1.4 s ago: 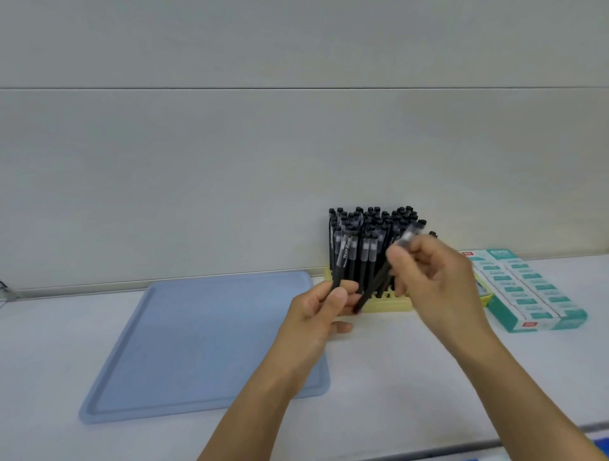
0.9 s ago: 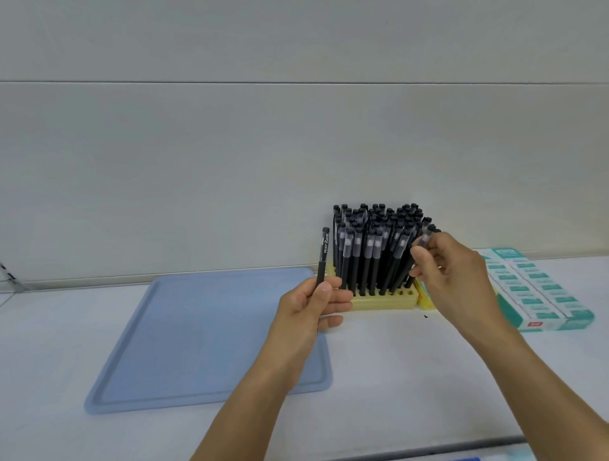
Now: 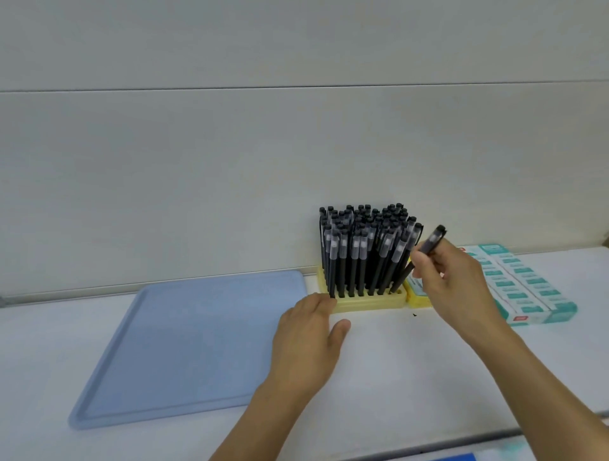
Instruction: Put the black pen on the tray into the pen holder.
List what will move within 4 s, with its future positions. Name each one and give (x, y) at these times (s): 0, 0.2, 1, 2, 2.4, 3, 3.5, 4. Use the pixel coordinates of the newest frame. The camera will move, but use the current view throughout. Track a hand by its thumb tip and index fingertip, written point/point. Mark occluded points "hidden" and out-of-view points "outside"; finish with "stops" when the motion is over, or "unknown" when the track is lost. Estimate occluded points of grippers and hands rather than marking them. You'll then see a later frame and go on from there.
black pen: (419, 258) (406, 263) (397, 261) stops
left hand: (345, 311)/(336, 288) (342, 311)/(336, 290) (348, 313)/(324, 251) (355, 306)/(342, 259) (357, 302)/(342, 270) (354, 295)/(336, 268) (350, 297)/(327, 266) (349, 297)/(330, 268)
right hand: (415, 251)/(414, 259) (403, 258)/(404, 267) (381, 303)/(392, 251) (427, 309)/(439, 258) (478, 293)/(508, 262) (465, 295)/(495, 272) (426, 279)/(435, 287) (433, 283)/(434, 268)

